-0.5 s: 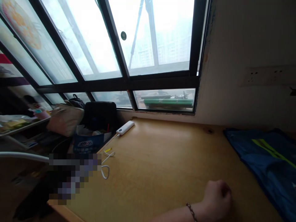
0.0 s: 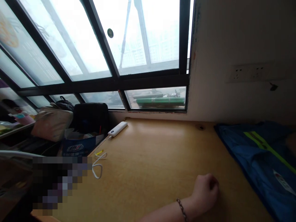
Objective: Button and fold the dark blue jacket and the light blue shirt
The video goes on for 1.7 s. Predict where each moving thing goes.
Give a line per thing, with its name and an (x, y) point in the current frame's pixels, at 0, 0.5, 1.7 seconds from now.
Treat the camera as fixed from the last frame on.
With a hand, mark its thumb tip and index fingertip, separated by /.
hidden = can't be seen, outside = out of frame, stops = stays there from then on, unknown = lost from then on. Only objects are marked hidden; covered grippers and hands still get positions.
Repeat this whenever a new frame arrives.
left hand: (215, 187)/(219, 187) (216, 186)/(220, 188) outside

